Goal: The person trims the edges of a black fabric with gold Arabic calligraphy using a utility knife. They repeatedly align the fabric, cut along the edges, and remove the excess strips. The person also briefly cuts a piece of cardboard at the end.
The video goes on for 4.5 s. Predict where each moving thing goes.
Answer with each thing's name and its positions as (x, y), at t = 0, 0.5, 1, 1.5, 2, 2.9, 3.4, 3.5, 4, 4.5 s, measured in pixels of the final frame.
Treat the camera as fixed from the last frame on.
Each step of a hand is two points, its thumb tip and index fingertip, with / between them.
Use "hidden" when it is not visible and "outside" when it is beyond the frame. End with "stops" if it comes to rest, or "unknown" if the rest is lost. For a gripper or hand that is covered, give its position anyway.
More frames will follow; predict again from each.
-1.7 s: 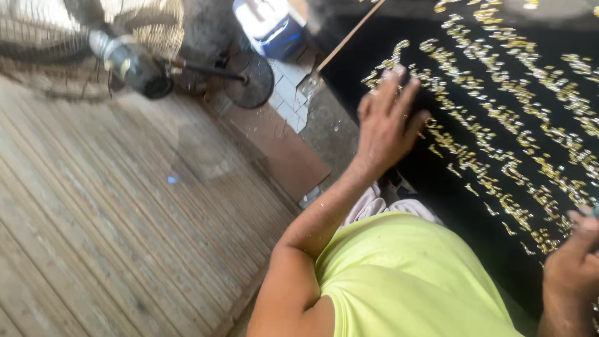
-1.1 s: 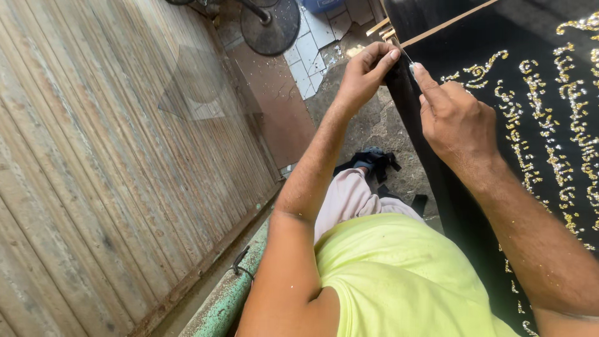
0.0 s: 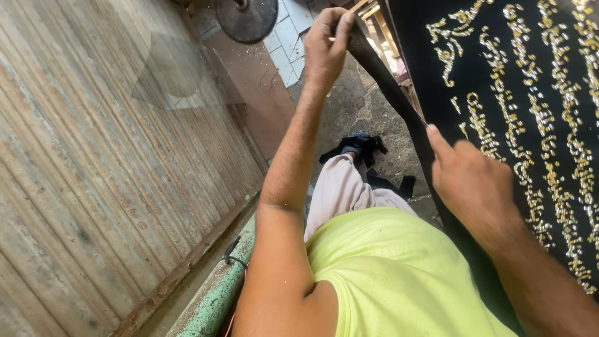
teal utility knife: (426, 125) (486, 250) outside outside outside (586, 216) (586, 226) outside (486, 16) outside
black panel with dense lines of small gold script: (524, 122) (524, 122) (524, 122) (593, 210) hidden hidden hidden hidden hidden hidden
black panel with tall gold calligraphy and dashed border: outside outside outside outside outside (559, 87) (536, 78) (540, 70) (537, 56) (551, 49)
black fabric strip: (398, 98) (391, 145) (419, 215) (412, 201) stops
black fabric strip: hidden hidden hidden hidden hidden hidden hidden hidden (418, 43) (412, 32)
left hand: (349, 16)/(349, 19) (257, 24)/(257, 30) (380, 118)/(354, 94) (537, 183)/(527, 173) unknown
right hand: (438, 160)/(430, 130) (497, 285)/(489, 255) outside outside outside (572, 225)/(598, 224) (561, 239)/(579, 241) (572, 234)/(584, 236) (480, 44)/(502, 3) outside

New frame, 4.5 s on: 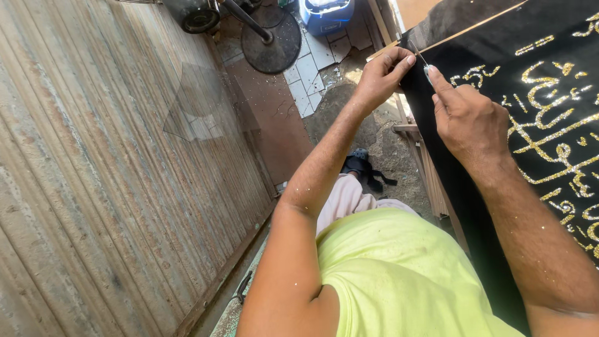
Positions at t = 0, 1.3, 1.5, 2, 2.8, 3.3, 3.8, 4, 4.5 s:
teal utility knife: (429, 72) (468, 192) (479, 253) outside outside outside outside outside outside
black panel with tall gold calligraphy and dashed border: (552, 154) (540, 191) (540, 191) (540, 191) (541, 218) (587, 230) outside outside outside
black fabric strip: (431, 140) (422, 138) (408, 159) (401, 208) hidden hidden hidden hidden hidden
left hand: (411, 58)/(413, 61) (364, 45)/(362, 45) (327, 21)/(327, 18) (380, 65)/(354, 38) (501, 238)/(496, 189) (436, 196)/(428, 190) (447, 143)/(440, 132) (484, 168)/(465, 141) (488, 256)/(483, 249)
right hand: (435, 99)/(431, 71) (476, 227)/(471, 199) (486, 289)/(482, 261) outside outside outside (588, 334)/outside outside outside

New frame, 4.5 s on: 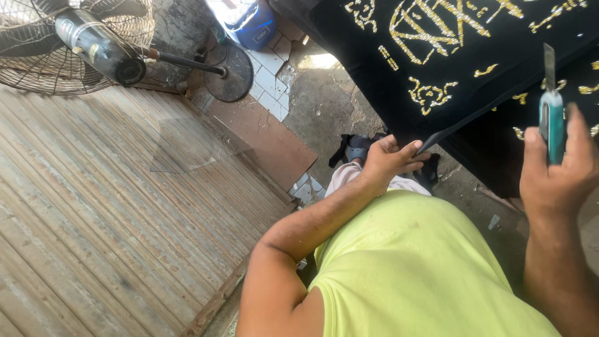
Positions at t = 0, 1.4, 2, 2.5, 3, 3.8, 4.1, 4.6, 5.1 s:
teal utility knife: (551, 117) hidden (593, 241) outside (579, 151) (238, 5) (241, 4) (307, 51) (354, 84)
black panel with tall gold calligraphy and dashed border: (449, 37) (497, 91) (470, 91) (486, 71) (461, 80) (474, 46) stops
black fabric strip: hidden hidden hidden hidden hidden (289, 66) (288, 66) (290, 47) (290, 62)
left hand: (417, 145)/(417, 142) (294, 22)/(293, 23) outside outside (264, 9)/(264, 3) (249, 9)/(255, 13) (252, 11)/(256, 12) (246, 13)/(250, 15) (201, 19)/(202, 20)
right hand: (534, 130)/(559, 112) outside (578, 238)/(577, 238) outside (565, 104)/(567, 105) (259, 26)/(240, 3) (263, 24)/(245, 6) (328, 75)/(313, 55) (377, 110)/(361, 88)

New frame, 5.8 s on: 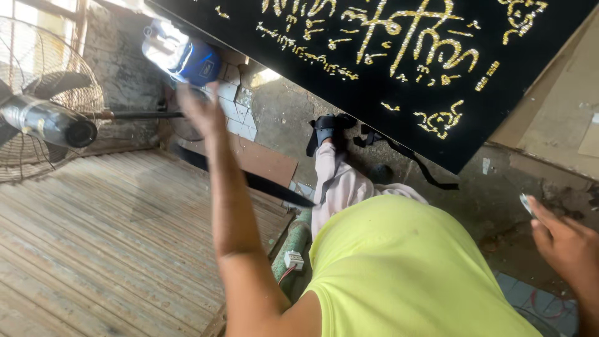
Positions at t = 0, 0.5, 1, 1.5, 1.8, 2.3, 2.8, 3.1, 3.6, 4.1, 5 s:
teal utility knife: (528, 204) (570, 230) (539, 191) (502, 143) (461, 58) (440, 88) (288, 11) outside outside (157, 5) (266, 49)
black panel with tall gold calligraphy and dashed border: (393, 42) (356, 18) hidden hidden hidden hidden hidden hidden hidden hidden hidden
black fabric strip: (253, 181) (285, 130) stops
black fabric strip: hidden hidden hidden hidden hidden hidden hidden (234, 43) (231, 44) (220, 44) (228, 46)
left hand: (213, 83)/(187, 82) (309, 27)/(314, 44) outside (387, 23)/outside (372, 31)/outside (343, 59)/(329, 14) (177, 6)/(153, 5) (181, 3)/(189, 4) (179, 5)/(190, 6) (172, 9)/(175, 12) (145, 27)/(151, 31)
right hand: (535, 219)/(532, 199) (551, 241)/(556, 233) (524, 235)/(510, 235) (478, 152)/(506, 153) (453, 73)/(473, 65) (429, 107)/(449, 98) (289, 32)/(293, 12) (194, 7)/outside (181, 10)/outside (178, 14)/(160, 2) (284, 63)/(270, 49)

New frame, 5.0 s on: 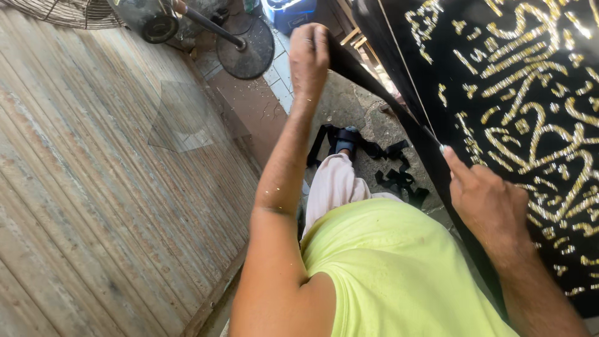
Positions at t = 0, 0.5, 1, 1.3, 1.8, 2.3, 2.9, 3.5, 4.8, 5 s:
teal utility knife: (443, 150) (521, 300) outside outside (553, 321) (539, 309) outside outside (436, 122) (434, 124)
black panel with rounded gold calligraphy and ornate border: (529, 131) (529, 131) (529, 131) (523, 128) (566, 171) (566, 171) (589, 174) outside (559, 139) (559, 139)
black fabric strip: (388, 101) (366, 152) hidden hidden hidden hidden hidden hidden hidden hidden
left hand: (319, 28)/(319, 31) (232, 26)/(237, 27) (472, 157)/(436, 140) (514, 238)/(489, 222) (506, 288)/(498, 285) (510, 291)/(502, 290) (509, 290)/(498, 267) (468, 280)/(465, 264) (411, 103)/(413, 106) (412, 105)/(412, 106)
right hand: (454, 178)/(447, 153) (530, 327)/(528, 303) outside outside outside/(558, 332) (547, 335)/(545, 317) outside outside (447, 149)/(442, 125) (445, 148)/(438, 126)

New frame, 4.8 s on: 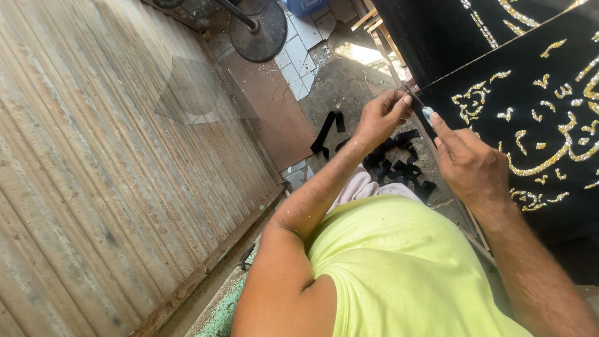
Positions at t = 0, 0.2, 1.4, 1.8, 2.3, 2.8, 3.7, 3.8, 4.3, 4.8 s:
teal utility knife: (429, 115) (427, 117) (467, 159) (454, 144) (443, 142) (492, 166) (458, 132) (458, 135) (468, 139) outside
black panel with rounded gold calligraphy and ornate border: (538, 131) (538, 131) (538, 131) (538, 131) (538, 131) (538, 131) (538, 131) (538, 131) (538, 131) outside
left hand: (408, 98)/(410, 102) (409, 100)/(409, 103) (432, 139)/(427, 121) (438, 137)/(434, 137) (431, 137)/(428, 132) (431, 144)/(424, 137) (432, 119)/(429, 116) (433, 121)/(430, 116) (419, 119)/(408, 112) (515, 215)/(497, 220)
right hand: (437, 144)/(435, 117) (436, 143)/(431, 119) (477, 179)/(474, 161) (469, 165)/(463, 150) (451, 161)/(442, 142) (503, 188)/(498, 167) (474, 154)/(464, 137) (474, 158)/(464, 140) (492, 163)/(486, 144) outside

